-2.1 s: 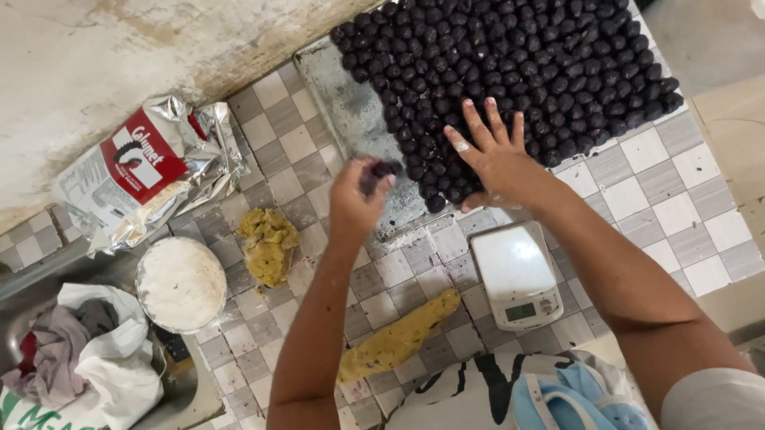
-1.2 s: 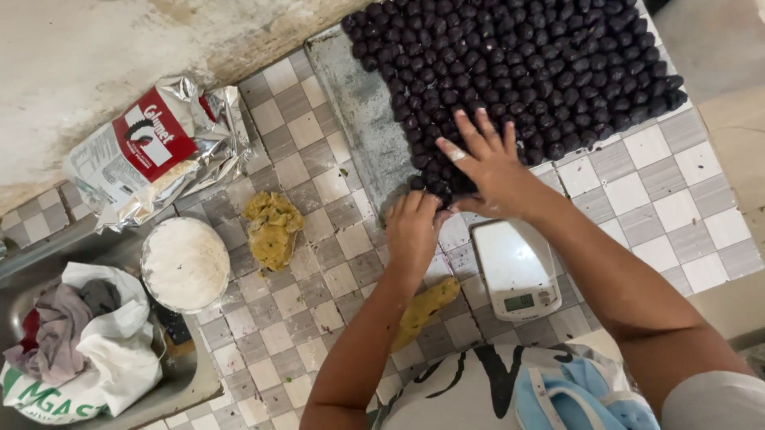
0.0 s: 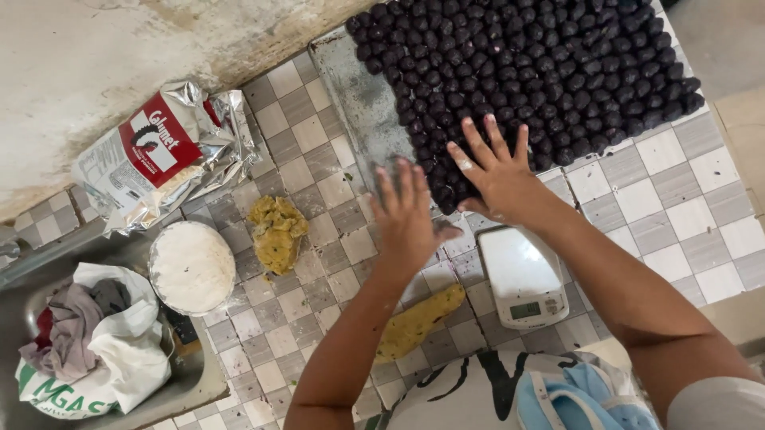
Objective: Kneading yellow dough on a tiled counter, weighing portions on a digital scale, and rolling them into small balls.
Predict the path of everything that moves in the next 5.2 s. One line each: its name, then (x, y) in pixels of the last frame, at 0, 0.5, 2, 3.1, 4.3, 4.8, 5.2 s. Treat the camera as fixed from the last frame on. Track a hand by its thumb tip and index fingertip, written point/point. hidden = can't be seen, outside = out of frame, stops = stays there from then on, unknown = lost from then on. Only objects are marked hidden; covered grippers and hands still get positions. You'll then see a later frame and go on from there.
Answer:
handful of purple dough balls: hidden hidden (338, 33) (398, 183) (420, 218) (417, 212) hidden
left hand: (468, 233)/(416, 169) (424, 205)/(402, 140) (350, 24)/(344, 25) (406, 194)/(403, 182) (434, 223)/(422, 211) (425, 219)/(415, 204) (413, 216)/(393, 178)
right hand: (463, 207)/(449, 147) (432, 210)/(431, 148) (371, 92)/(379, 34) (466, 78)/(479, 25) (502, 192)/(488, 141) (435, 227)/(430, 207) (432, 241)/(417, 196)

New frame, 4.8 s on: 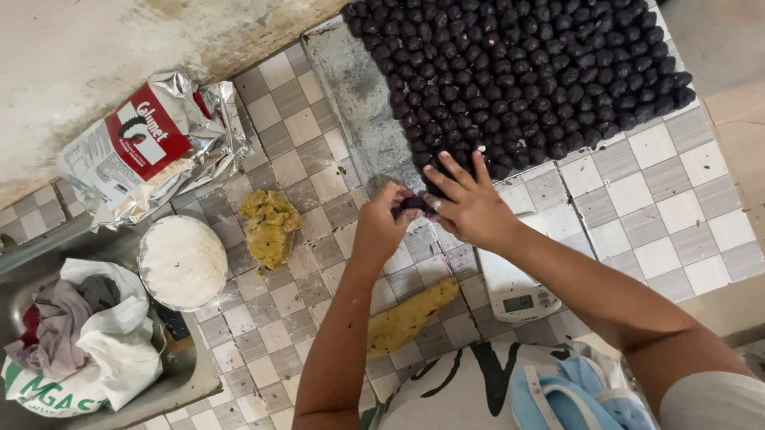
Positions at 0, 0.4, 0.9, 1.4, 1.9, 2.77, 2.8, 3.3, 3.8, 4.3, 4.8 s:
yellow dough log: (409, 318) (409, 318) (383, 344) (382, 343) (371, 304) (332, 327) (331, 329) (329, 320) stops
yellow dough chunk: hidden hidden hidden hidden hidden hidden hidden (447, 323) (490, 336) (437, 338) (446, 335)
small yellow dough ball: hidden hidden hidden hidden hidden hidden hidden hidden hidden (583, 290) (551, 277)
left hand: (419, 212)/(410, 196) (408, 209)/(388, 170) (440, 318)/(431, 305) (422, 338)/(402, 316) (377, 299)/(367, 294) (363, 398)/(303, 386) (368, 400)/(307, 385) (472, 382)/(434, 333) (489, 363)/(479, 356) (431, 356)/(442, 337) (469, 367)/(448, 339)
right hand: (429, 220)/(425, 200) (426, 233)/(412, 188) (446, 329)/(431, 295) (421, 354)/(423, 312) (422, 347)/(424, 341) (372, 357)/(369, 294) (358, 341)/(360, 272) (484, 383)/(497, 330) (493, 392)/(494, 381) (606, 297)/(584, 303) (508, 326)/(498, 279)

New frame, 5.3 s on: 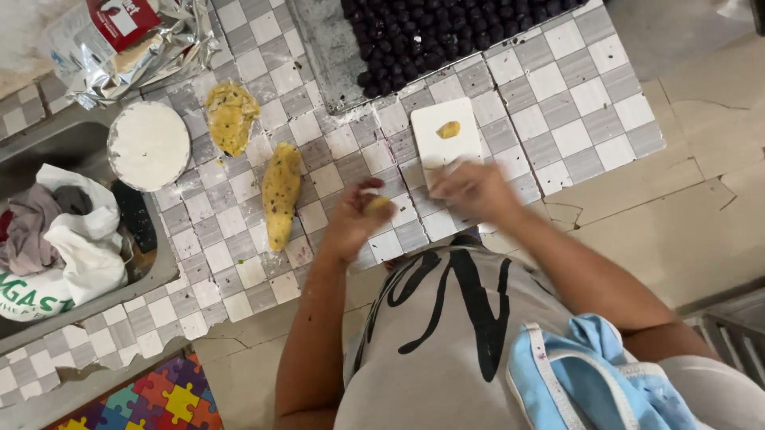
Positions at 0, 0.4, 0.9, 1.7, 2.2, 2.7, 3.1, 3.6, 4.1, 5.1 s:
yellow dough chunk: (378, 207) (365, 202) (349, 197) stops
small yellow dough ball: (448, 129) (448, 129) (448, 129) (450, 130) (428, 144) (445, 140) (441, 118) (444, 114) (444, 114) hidden
small yellow dough ball: hidden (522, 155) (498, 149) hidden hidden hidden hidden (454, 144) hidden (298, 64)
left hand: (395, 212)/(380, 185) (372, 194)/(358, 183) (495, 161)/(493, 139) (450, 145)/(448, 134) (428, 146)/(412, 124) (390, 154)/(396, 148) (384, 177)/(386, 170) (447, 142)/(443, 150) (359, 174)/(370, 164) (371, 201)/(349, 172)
right hand: (439, 193)/(437, 188) (537, 119)/(517, 137) (516, 125)/(491, 125) (530, 85)/(520, 99) (428, 160)/(425, 137) (505, 87)/(498, 98) (445, 149)/(433, 133) (449, 158)/(443, 137) (501, 110)/(493, 94) (455, 144)/(463, 136)

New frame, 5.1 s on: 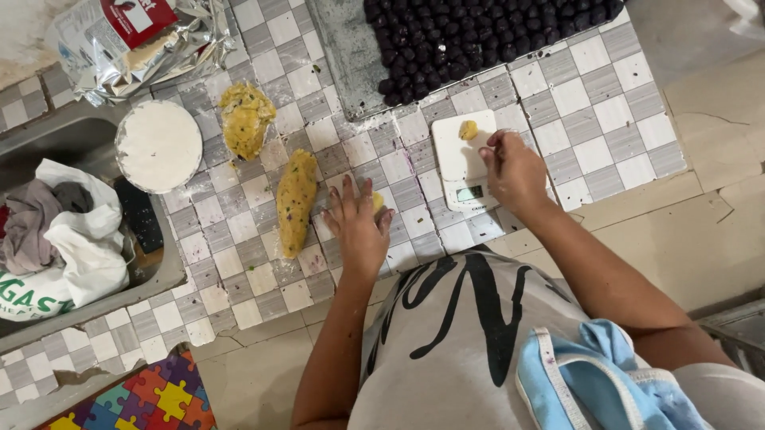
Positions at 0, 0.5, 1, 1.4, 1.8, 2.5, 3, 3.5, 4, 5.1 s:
yellow dough chunk: (375, 202) (375, 202) (375, 202) (375, 202) (375, 202) (372, 204) (409, 201) (403, 194) (432, 171) (385, 204)
small yellow dough ball: hidden hidden hidden (369, 58) (363, 35) stops
left hand: (390, 212)/(368, 182) (383, 183)/(362, 153) (392, 100)/(458, 71) (315, 55)/(336, 46) (398, 154)/(455, 147) (386, 214)/(367, 197) (415, 204)/(404, 191) (413, 197)/(400, 172) (441, 181)/(426, 144) (395, 208)/(380, 188)
right hand: (478, 157)/(486, 149) (457, 136)/(462, 139) (453, 195)/(457, 89) (474, 165)/(481, 150) (415, 222)/(406, 167) (399, 187)/(398, 143) (420, 204)/(418, 187) (477, 170)/(456, 158) (449, 187)/(446, 168) (533, 117)/(512, 141)

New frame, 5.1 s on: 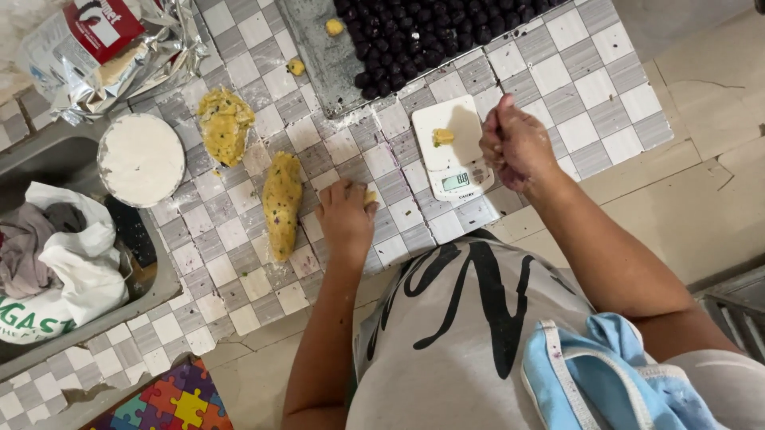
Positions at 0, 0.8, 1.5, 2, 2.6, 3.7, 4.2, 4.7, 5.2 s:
small yellow dough ball: (442, 137) (395, 181) (413, 153) (427, 131) (454, 147) (464, 150) (472, 125) (492, 124) (482, 125)
left hand: (380, 201)/(362, 181) (374, 160)/(408, 147) (439, 91)/(492, 63) (362, 124)/(412, 95) (388, 182)/(375, 178) (423, 155)/(406, 146) (404, 165)/(395, 156) (438, 152)/(434, 143) (424, 173)/(411, 152)
right hand: (507, 97)/(488, 123) (429, 114)/(428, 65) (412, 189)/(457, 85) (429, 75)/(435, 7) (470, 163)/(467, 149) (447, 120)/(458, 126) (468, 142)/(472, 132) (494, 133)/(490, 112) (469, 133)/(472, 128)

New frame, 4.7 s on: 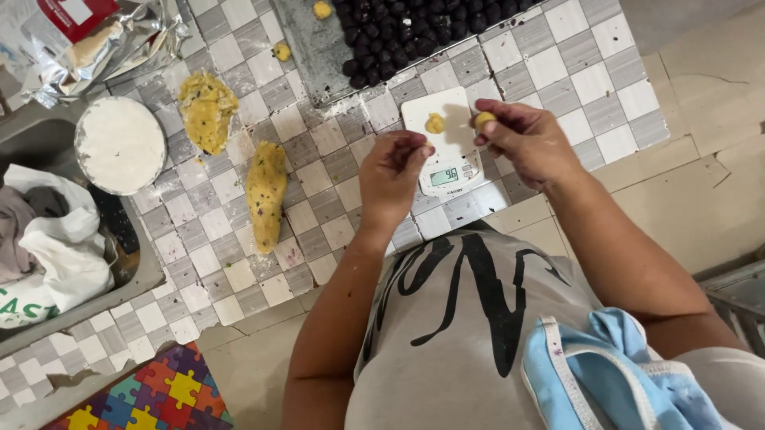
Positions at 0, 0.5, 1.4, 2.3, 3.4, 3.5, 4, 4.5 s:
yellow dough chunk: hidden hidden hidden (378, 186) (362, 191) (361, 191) (340, 200) (340, 200)
small yellow dough ball: (484, 121) (474, 121) hidden (300, 27) stops
small yellow dough piece: hidden hidden hidden (404, 162) (432, 145) (432, 145) (427, 151) (441, 144)
left hand: (427, 149)/(422, 140) (414, 169)/(401, 147) (316, 143)/(377, 102) (387, 196)/(370, 176) (376, 207)/(360, 182) (377, 205)/(360, 181) (407, 177)/(397, 171) (398, 173)/(397, 172)
right hand: (485, 131)/(482, 108) (460, 130)/(464, 125) (350, 90)/(383, 49) (399, 165)/(395, 154) (483, 108)/(474, 95) (470, 116)/(461, 107) (431, 164)/(427, 151) (439, 167)/(434, 147)

